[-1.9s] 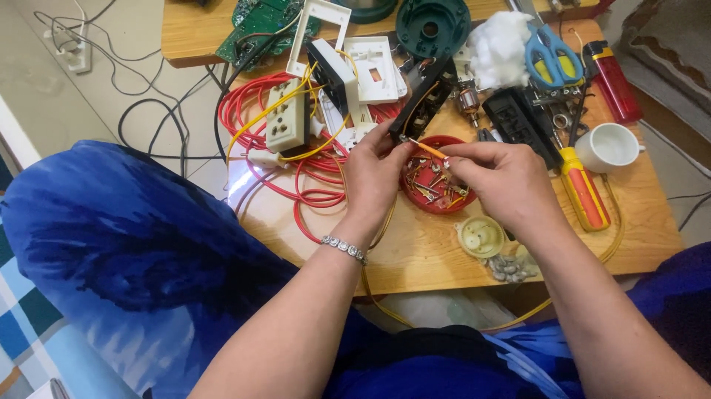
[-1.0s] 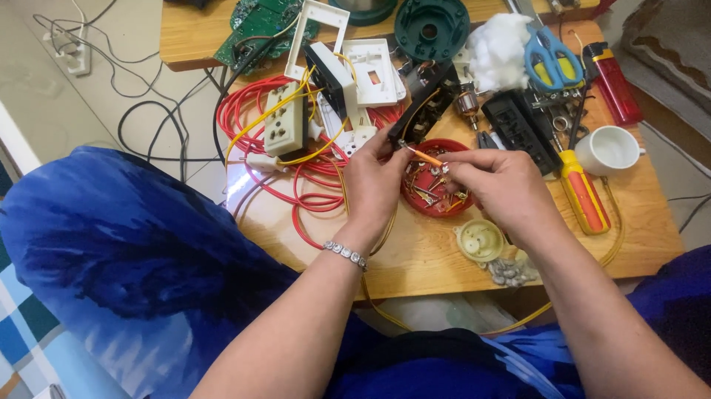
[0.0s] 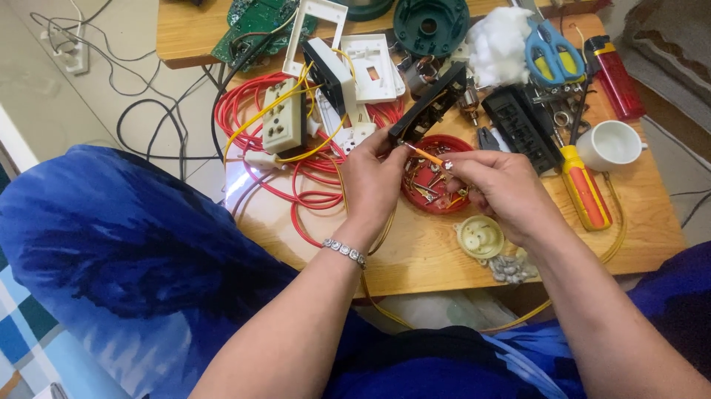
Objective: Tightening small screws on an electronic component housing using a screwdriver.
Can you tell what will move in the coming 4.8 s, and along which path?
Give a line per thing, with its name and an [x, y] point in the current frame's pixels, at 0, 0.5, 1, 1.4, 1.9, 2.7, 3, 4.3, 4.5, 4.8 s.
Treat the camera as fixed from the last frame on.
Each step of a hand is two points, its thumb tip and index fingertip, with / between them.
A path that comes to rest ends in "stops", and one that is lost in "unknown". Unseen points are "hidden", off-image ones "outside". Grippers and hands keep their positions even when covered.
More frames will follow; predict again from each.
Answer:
thin orange screwdriver: [433, 160] [432, 159] [439, 168] [425, 160] [426, 166] [438, 171] [445, 172] [492, 142] [503, 143] [476, 163]
right hand: [452, 166]/[446, 157] [448, 165]/[442, 157] [450, 165]/[439, 164] [438, 176]/[430, 162] [435, 183]/[429, 167] [447, 176]/[435, 180] [441, 186]/[441, 169] [470, 158]/[472, 151] [481, 164]/[484, 156] [468, 183]/[471, 171]

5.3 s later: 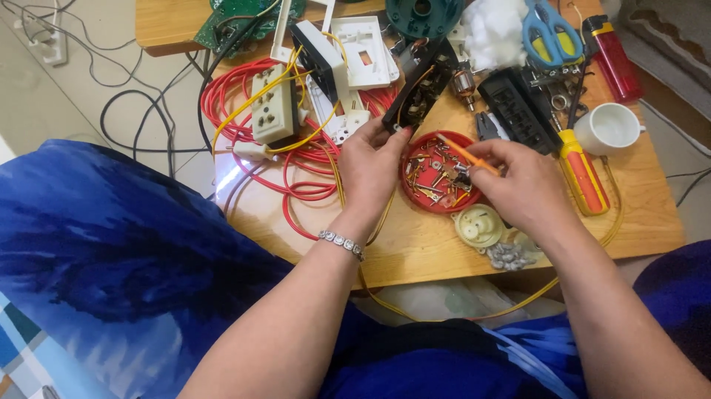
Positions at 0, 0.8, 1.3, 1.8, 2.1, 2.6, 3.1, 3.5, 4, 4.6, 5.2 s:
black socket housing with wires: [421, 86] [407, 76] [408, 80] [415, 91] [414, 88] [412, 87] [413, 91] [431, 89] [441, 93] [446, 99] [439, 93]
thin orange screwdriver: [471, 158] [463, 162] [463, 167] [468, 162] [437, 154] [433, 152] [483, 126] [467, 139] [455, 121] [443, 124] [456, 121]
left hand: [406, 135]/[392, 119] [387, 114]/[385, 116] [385, 115]/[386, 120] [395, 127]/[386, 125] [393, 126]/[383, 126] [393, 126]/[382, 123] [397, 130]/[386, 125] [414, 135]/[402, 117] [425, 142]/[416, 122] [424, 149]/[420, 123] [423, 144]/[413, 122]
right hand: [473, 177]/[470, 156] [463, 178]/[462, 161] [465, 183]/[464, 159] [467, 176]/[466, 159] [430, 172]/[433, 163] [428, 165]/[433, 163] [455, 139]/[457, 143] [441, 133]/[437, 132] [435, 140]/[438, 133] [434, 142]/[432, 134] [439, 144]/[440, 130]

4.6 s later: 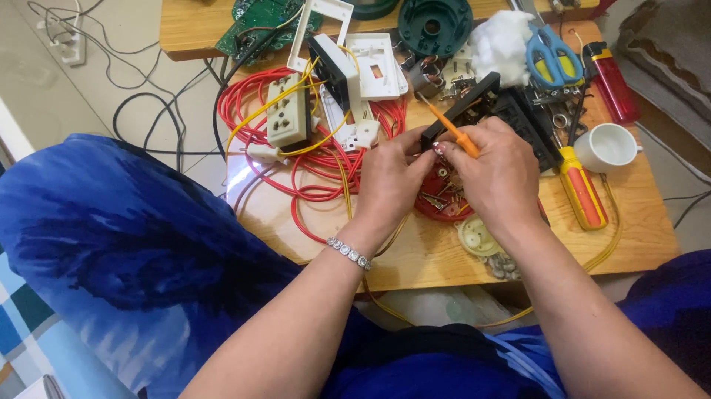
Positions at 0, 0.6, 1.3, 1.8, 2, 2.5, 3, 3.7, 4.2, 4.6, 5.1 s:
black socket housing with wires: [460, 109] [453, 102] [453, 107] [455, 110] [454, 112] [451, 110] stops
thin orange screwdriver: [455, 133] [469, 130] [460, 162] [459, 164] [459, 166] [449, 165] [448, 169] [447, 165] [444, 165] [446, 170] [438, 162]
left hand: [437, 157]/[433, 130] [435, 151]/[426, 129] [430, 154]/[423, 129] [431, 157]/[425, 131] [429, 158]/[425, 132] [423, 154]/[418, 131] [424, 155]/[418, 130] [421, 154]/[413, 129] [420, 154]/[413, 130] [418, 152]/[412, 127] [416, 148]/[410, 124]
right hand: [446, 150]/[444, 141] [451, 152]/[453, 138] [476, 178]/[469, 160] [475, 177]/[467, 159] [473, 182]/[465, 166] [458, 181]/[453, 170] [464, 174]/[450, 172] [455, 178]/[451, 170] [452, 180]/[444, 168] [453, 167]/[451, 178] [446, 178]/[432, 162]

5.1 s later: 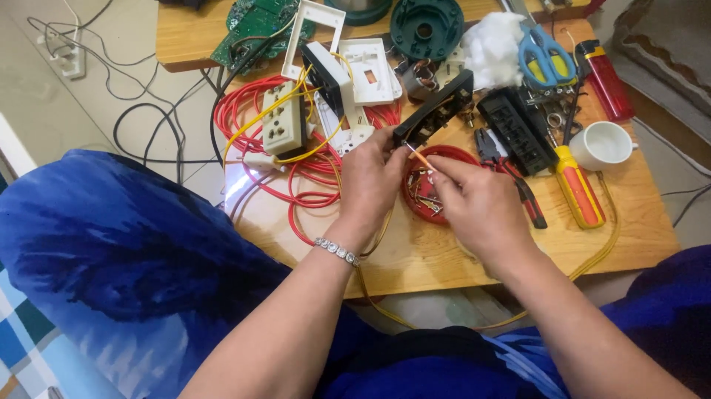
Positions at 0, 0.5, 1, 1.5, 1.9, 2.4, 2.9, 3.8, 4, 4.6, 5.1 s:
black socket housing with wires: [433, 110] [437, 107] [439, 113] [432, 108] [434, 110] [429, 95] [432, 94] [418, 88] [409, 89] [385, 82] [386, 70]
thin orange screwdriver: [428, 165] [427, 166] [429, 169] [425, 165] [434, 175] [436, 167] [455, 137] [454, 147] [451, 147] [436, 154] [436, 150]
left hand: [405, 152]/[399, 129] [404, 149]/[399, 127] [402, 153]/[402, 130] [401, 151]/[397, 130] [401, 150]/[397, 129] [407, 143]/[397, 127] [405, 132]/[406, 130] [420, 160]/[407, 118] [420, 160]/[402, 124] [424, 138]/[403, 117] [411, 134]/[400, 117]
right hand: [435, 181]/[422, 165] [424, 175]/[424, 165] [435, 168]/[431, 174] [433, 178]/[426, 164] [434, 169]/[425, 174] [436, 148]/[415, 172] [438, 143]/[440, 141] [436, 163]/[438, 130] [434, 160]/[434, 127] [424, 154]/[422, 162] [435, 158]/[429, 161]

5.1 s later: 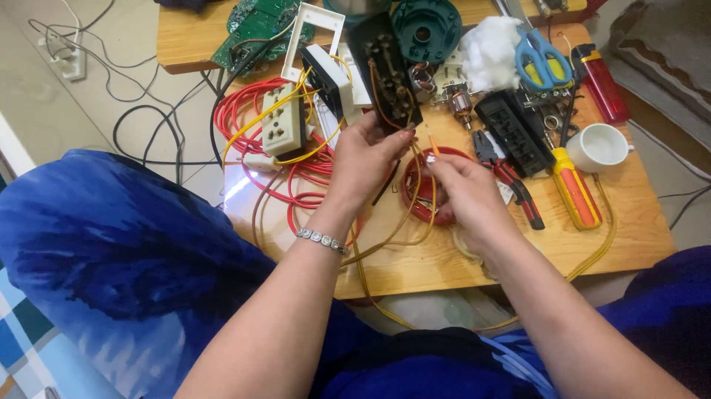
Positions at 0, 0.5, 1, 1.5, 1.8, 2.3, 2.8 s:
black socket housing with wires: [384, 73] [410, 78] [408, 82] [414, 88] [421, 88] [426, 95] [425, 93]
thin orange screwdriver: [434, 152] [443, 164] [448, 173] stops
left hand: [410, 136]/[398, 119] [411, 147]/[403, 118] [410, 150]/[403, 117] [410, 153]/[405, 121] [417, 156]/[411, 123] [414, 157]/[413, 126] [418, 159]/[416, 129]
right hand: [433, 160]/[428, 162] [455, 174]/[448, 159] [459, 173]/[449, 162] [457, 173]/[449, 163] [456, 173]/[449, 165] [453, 175]/[442, 176] [457, 174]/[444, 168]

